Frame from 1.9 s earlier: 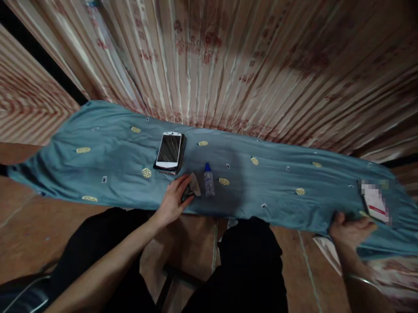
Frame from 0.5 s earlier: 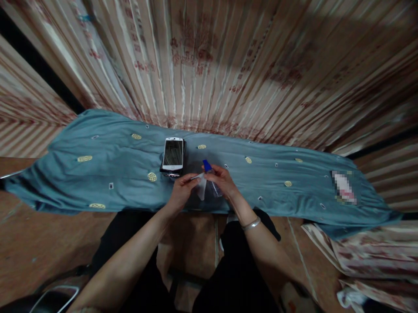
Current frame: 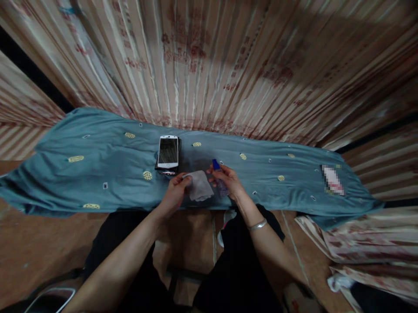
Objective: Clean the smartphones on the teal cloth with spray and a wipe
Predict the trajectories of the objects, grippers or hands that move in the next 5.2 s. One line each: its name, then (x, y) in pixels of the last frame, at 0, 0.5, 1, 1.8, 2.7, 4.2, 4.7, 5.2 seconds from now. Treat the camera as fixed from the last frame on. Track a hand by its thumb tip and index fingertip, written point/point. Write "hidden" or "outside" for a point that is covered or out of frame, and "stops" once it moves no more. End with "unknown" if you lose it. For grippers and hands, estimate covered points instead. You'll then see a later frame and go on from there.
white smartphone: (168, 151) (168, 151) (168, 151) (168, 151) (168, 151) (169, 152) (171, 152) (197, 166)
light grey wipe: (199, 186) (197, 184) (194, 180) (192, 180) (169, 188) (194, 170) (198, 168) (211, 168)
clear spray bottle with blue cap: (220, 177) (219, 178) (216, 179) (206, 185) (192, 183) (196, 188) stops
left hand: (196, 177)/(192, 176) (199, 178)/(193, 176) (195, 172)/(194, 173) (190, 172)/(193, 172) (159, 182)/(163, 178) (177, 165)/(157, 143) (177, 168)/(159, 144) (198, 186)/(187, 157)
right hand: (210, 172)/(210, 167) (216, 169)/(206, 166) (212, 167)/(198, 163) (197, 187)/(195, 171) (189, 185)/(189, 168) (199, 167)/(200, 169) (203, 165)/(203, 166) (214, 158)/(211, 160)

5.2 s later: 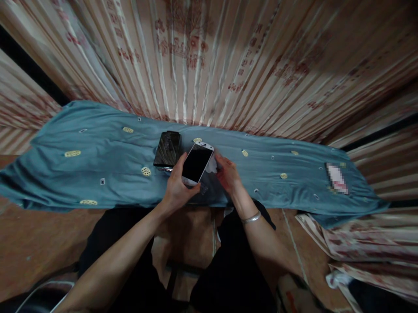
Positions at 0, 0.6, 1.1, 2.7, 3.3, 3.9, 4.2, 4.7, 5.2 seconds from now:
white smartphone: (197, 163) (203, 170) (198, 175) (184, 161) (180, 160) (196, 173) (198, 179) (199, 177) (198, 175)
light grey wipe: (212, 164) (217, 172) (215, 162) (177, 174) (185, 175) (192, 161) (197, 155) (203, 153) (206, 153)
left hand: (197, 183)/(187, 153) (191, 170)/(192, 165) (187, 171)/(208, 177) (180, 169)/(189, 167) (170, 162)/(193, 161) (189, 170)/(198, 165) (192, 173)/(200, 167) (191, 172)/(202, 170) (190, 169)/(203, 169)
right hand: (214, 155)/(212, 156) (216, 156)/(218, 158) (215, 154)/(213, 160) (188, 190)/(171, 178) (194, 190)/(180, 180) (195, 179)/(186, 164) (202, 171)/(195, 154) (206, 168)/(203, 149) (207, 167)/(206, 148)

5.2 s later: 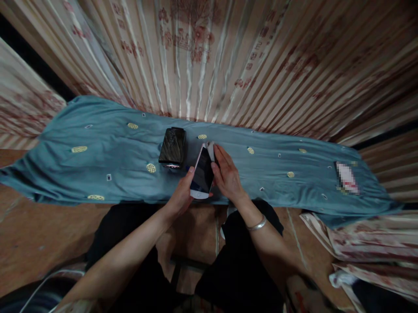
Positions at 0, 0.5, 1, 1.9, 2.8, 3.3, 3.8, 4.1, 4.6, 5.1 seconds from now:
white smartphone: (203, 172) (201, 169) (197, 165) (187, 157) (188, 158) (194, 158) (200, 172) (202, 171) (198, 166) (195, 161)
light grey wipe: (211, 150) (212, 150) (207, 155) (193, 179) (189, 177) (187, 167) (208, 149) (212, 149) (212, 151) (204, 156)
left hand: (195, 166)/(208, 166) (191, 165)/(203, 162) (188, 162)/(200, 158) (175, 153)/(193, 158) (172, 153)/(195, 159) (176, 156)/(196, 163) (193, 163)/(208, 166) (191, 160)/(209, 164) (186, 159)/(204, 159) (186, 156)/(200, 156)
right hand: (213, 164)/(211, 144) (216, 164)/(212, 147) (212, 169)/(204, 155) (202, 188)/(189, 184) (197, 181)/(186, 177) (191, 184)/(178, 175) (210, 163)/(201, 148) (215, 163)/(206, 146) (216, 164)/(209, 149) (207, 170)/(199, 157)

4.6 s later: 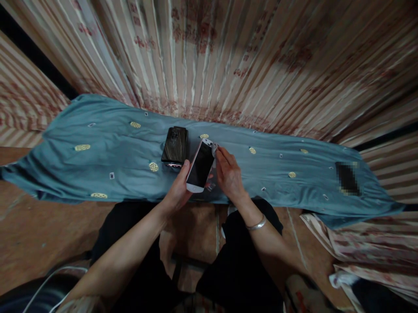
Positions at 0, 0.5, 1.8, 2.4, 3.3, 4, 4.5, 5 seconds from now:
white smartphone: (201, 165) (198, 160) (212, 160) (200, 156) (211, 166) (207, 162) (211, 167) (212, 167)
light grey wipe: (215, 150) (207, 155) (200, 167) (197, 175) (210, 158) (207, 142) (213, 146) (217, 146)
left hand: (189, 158)/(206, 158) (189, 155)/(202, 155) (189, 155)/(215, 162) (177, 147)/(207, 154) (204, 163)/(212, 161) (201, 156)/(211, 156) (207, 161)/(214, 162) (210, 161)/(217, 166)
right hand: (219, 163)/(211, 148) (209, 169)/(202, 156) (203, 184)/(193, 173) (204, 188)/(192, 182) (213, 173)/(204, 158) (214, 156)/(202, 141) (218, 163)/(208, 145) (221, 163)/(212, 145)

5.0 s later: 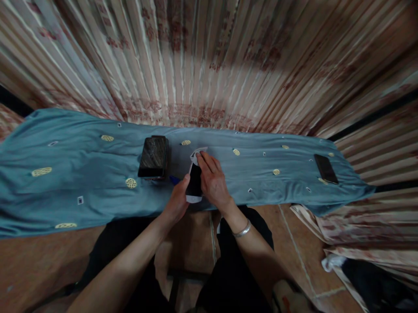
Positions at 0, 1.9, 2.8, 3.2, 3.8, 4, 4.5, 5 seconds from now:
white smartphone: (195, 177) hidden (187, 173) (185, 171) (188, 172) (185, 171) (187, 171) (191, 176)
light grey wipe: (198, 155) (191, 159) (194, 159) (192, 162) (194, 163) (190, 166) (186, 169) (191, 165)
right hand: (203, 171)/(192, 154) (196, 175)/(184, 160) (202, 175)/(192, 159) (200, 178)/(189, 162) (200, 178)/(189, 163) (198, 179)/(186, 166) stops

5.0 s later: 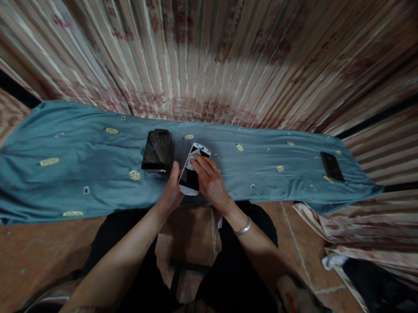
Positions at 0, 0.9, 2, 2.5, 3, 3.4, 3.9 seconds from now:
white smartphone: (193, 170) (194, 169) (191, 164) (194, 167) (187, 163) (189, 165) (191, 167)
light grey wipe: (193, 159) (188, 163) (182, 170) (190, 163) (183, 170) (189, 165) (197, 159)
left hand: (177, 158)/(197, 159) (177, 158)/(194, 159) (171, 158)/(190, 164) (176, 157)/(198, 161) (169, 156)/(192, 159) (172, 155)/(192, 159) (177, 157)/(196, 159)
right hand: (200, 173)/(186, 160) (193, 177)/(181, 166) (188, 182)/(177, 173) (197, 174)/(185, 166) (189, 182)/(178, 174) (197, 178)/(183, 168) (204, 172)/(192, 160)

